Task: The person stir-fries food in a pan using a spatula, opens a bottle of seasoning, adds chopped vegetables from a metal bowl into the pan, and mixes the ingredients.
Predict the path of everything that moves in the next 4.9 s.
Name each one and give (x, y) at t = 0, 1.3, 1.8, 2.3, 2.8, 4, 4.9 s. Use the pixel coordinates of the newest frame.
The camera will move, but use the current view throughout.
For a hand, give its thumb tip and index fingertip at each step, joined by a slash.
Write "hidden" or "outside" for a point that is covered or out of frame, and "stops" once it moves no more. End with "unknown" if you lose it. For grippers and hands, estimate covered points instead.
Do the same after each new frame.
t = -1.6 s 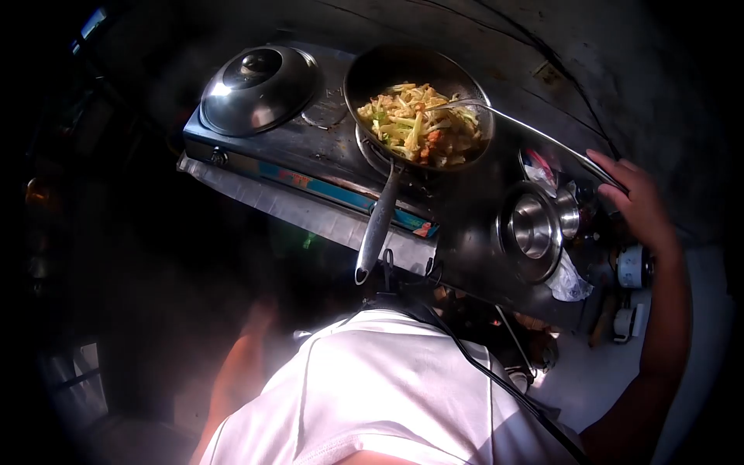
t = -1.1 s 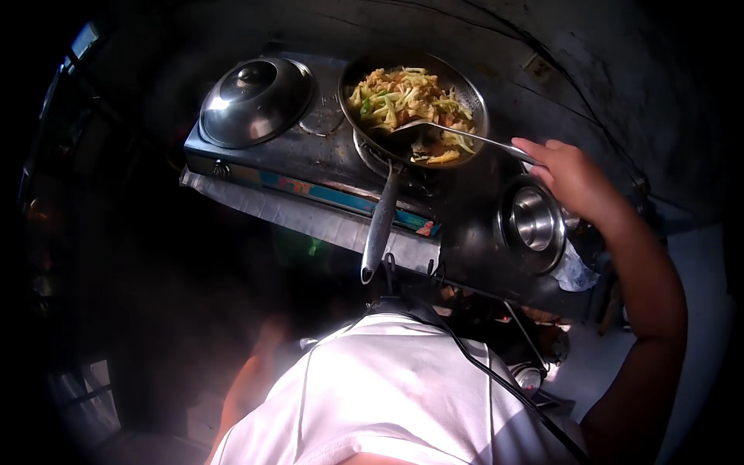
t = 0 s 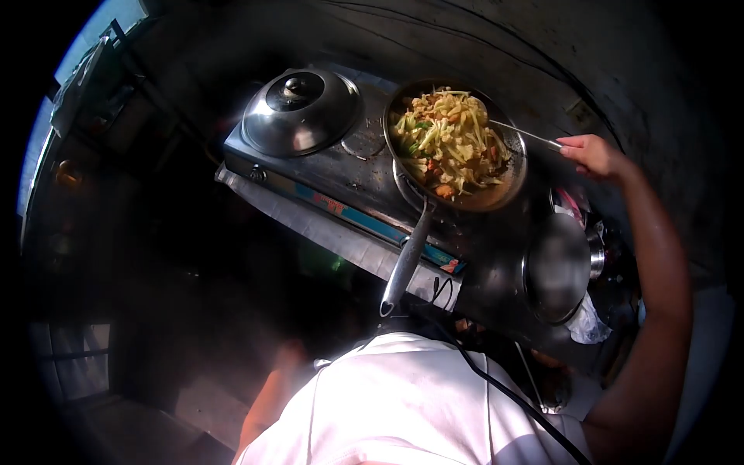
long metal spatula: (521, 131) (558, 177) (519, 172) (434, 117) (390, 95) (531, 224) (558, 152)
stir-fried cauliflower and meat: (449, 139) (452, 169) (444, 153) (444, 164) (428, 166) (459, 167) (444, 138)
left hand: (299, 346)/(299, 340) (297, 320)/(299, 315) (301, 331)/(302, 324) (306, 361)/(300, 353) (298, 352)/(297, 348) (299, 330)/(298, 327) (304, 333)/(306, 326)
right hand: (566, 155)/(560, 148) (630, 252)/(622, 211) (602, 195)/(581, 167) (488, 90)/(476, 86) (451, 45)/(418, 45) (602, 274)/(587, 239) (633, 188)/(619, 161)

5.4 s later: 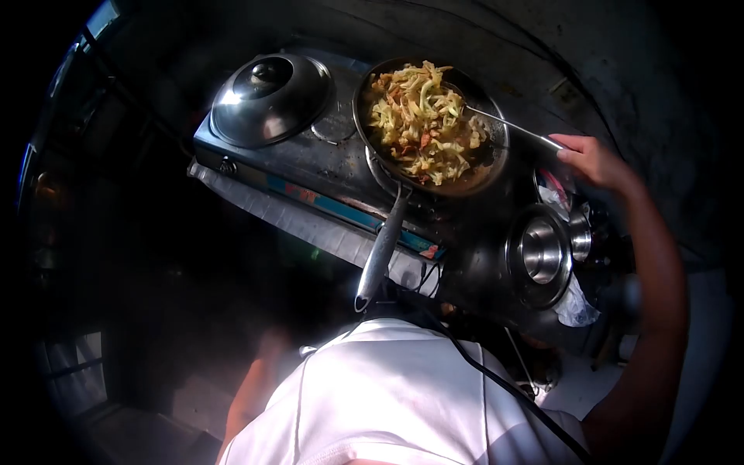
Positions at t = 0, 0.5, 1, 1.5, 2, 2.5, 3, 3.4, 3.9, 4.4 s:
long metal spatula: (509, 124) (481, 88) (518, 154) (492, 179) (488, 133) (517, 184) (498, 130) (498, 157) (509, 152) (520, 115)
stir-fried cauliflower and meat: (423, 121) (427, 132) (430, 143) (427, 137) (428, 136) (421, 138) (431, 138) (431, 138) (431, 135) (433, 132)
left hand: (284, 332)/(284, 327) (292, 326)/(293, 322) (286, 327)/(289, 323) (292, 311)/(293, 308) (281, 324)/(283, 317) (283, 316)/(287, 316) (283, 321)/(284, 315) (288, 322)/(290, 319) (289, 318)/(292, 316) (288, 335)/(290, 331)
right hand: (560, 155)/(546, 141) (548, 107)/(536, 100) (590, 212)/(577, 173) (569, 241)/(560, 208) (538, 186)/(534, 154) (578, 248)/(575, 214) (549, 185)/(545, 163) (567, 210)/(558, 178) (580, 199)/(567, 170) (567, 132)/(559, 131)

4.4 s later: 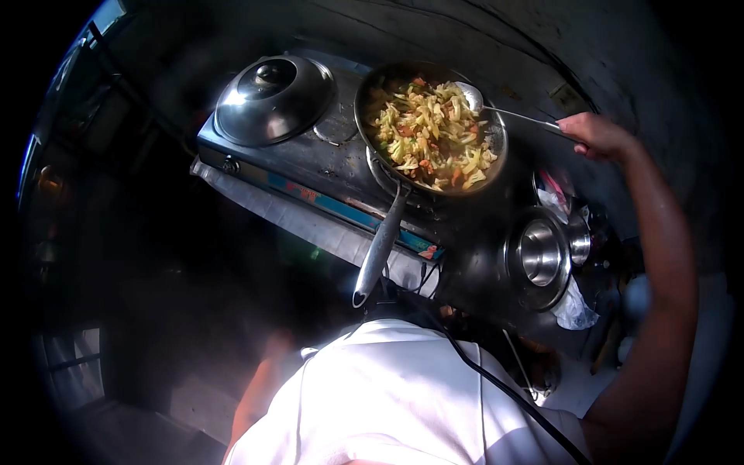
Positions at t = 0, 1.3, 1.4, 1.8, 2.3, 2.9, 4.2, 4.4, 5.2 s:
long metal spatula: (517, 116) (536, 151) (547, 159) (502, 186) (520, 168) (525, 108) (506, 89) (480, 85) (536, 153)
stir-fried cauliflower and meat: (432, 133) (433, 147) (433, 149) (433, 143) (430, 128) (433, 122) (425, 126) (425, 126) (431, 130)
left hand: (286, 335)/(288, 331) (282, 316)/(284, 312) (283, 310)/(285, 306) (288, 314)/(289, 310) (279, 331)/(280, 328) (262, 269)/(261, 263) (372, 151)/outside (354, 164)/outside (315, 162)/outside
right hand: (564, 132)/(556, 132) (609, 206)/(593, 170) (627, 226)/(614, 189) (564, 234)/(552, 205) (596, 203)/(578, 176) (580, 137)/(572, 127) (568, 110)/(554, 101) (543, 104)/(531, 98) (616, 223)/(603, 179)

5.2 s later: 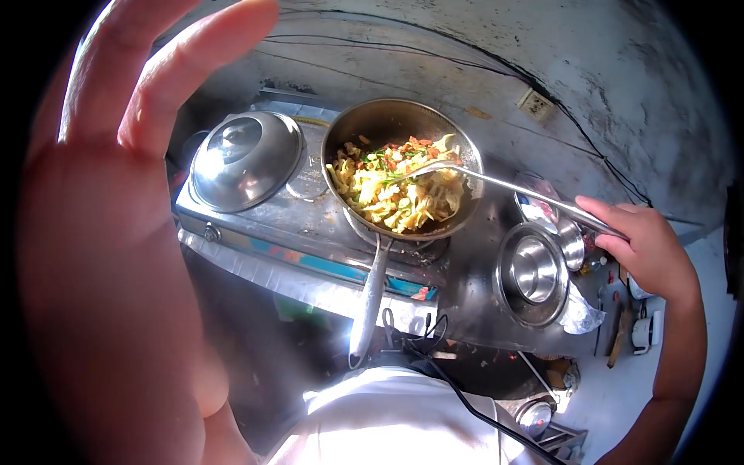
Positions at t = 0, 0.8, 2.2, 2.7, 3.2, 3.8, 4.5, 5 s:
long metal spatula: (511, 187) (525, 204) (422, 97) (450, 156) (546, 208) (515, 142) (463, 122) (479, 178)
stir-fried cauliflower and meat: (398, 184) (395, 184) (396, 175) (410, 190) (409, 192) (400, 177) (404, 182) (410, 195)
left hand: (236, 389)/(101, 64) (241, 433)/(53, 115) (292, 389)/(289, 385) (294, 382)/(293, 378) (286, 359)/(284, 354) (282, 376)/(282, 372) (293, 379)/(291, 375) (289, 376)/(290, 370)
right hand: (605, 243)/(587, 200) (622, 237)/(603, 207) (492, 83)/(475, 80) (545, 148)/(508, 132) (638, 235)/(619, 203) (600, 168)/(584, 151) (527, 136)/(516, 122) (566, 230)/(546, 198)

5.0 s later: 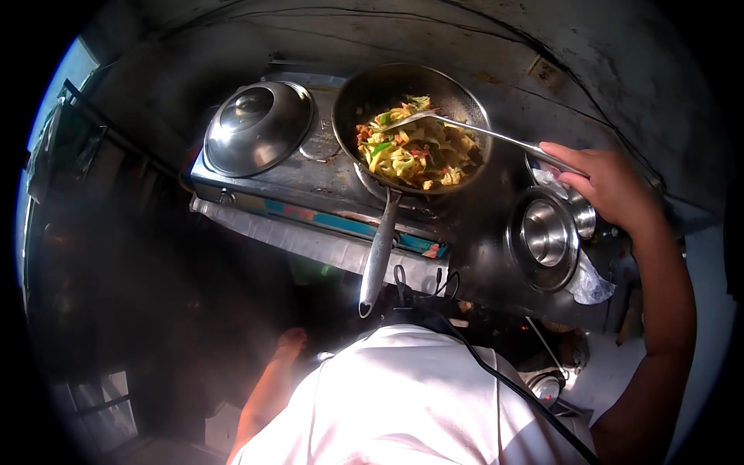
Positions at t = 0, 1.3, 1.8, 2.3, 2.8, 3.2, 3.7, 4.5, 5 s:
long metal spatula: (482, 130) (484, 166) (465, 128) (461, 135) (506, 89) (497, 125) (491, 135) (483, 138) (496, 167)
stir-fried cauliflower and meat: (416, 146) (414, 138) (419, 136) (416, 135) (414, 131) (410, 135) (412, 134) (414, 143) (420, 137)
left hand: (303, 337)/(304, 331) (303, 333)/(303, 328) (360, 259)/(360, 249) (391, 256)/(384, 251) (391, 253)/(385, 247) (386, 243)/(387, 249) (393, 252)/(385, 247) (393, 250)/(381, 242) (394, 252)/(379, 249)
right hand: (569, 183)/(549, 151) (545, 227)/(538, 190) (524, 172)/(513, 148) (535, 171)/(518, 145) (576, 99)/(565, 93) (551, 123)/(538, 129) (546, 161)/(537, 140) (549, 194)/(542, 164) (556, 230)/(545, 200)

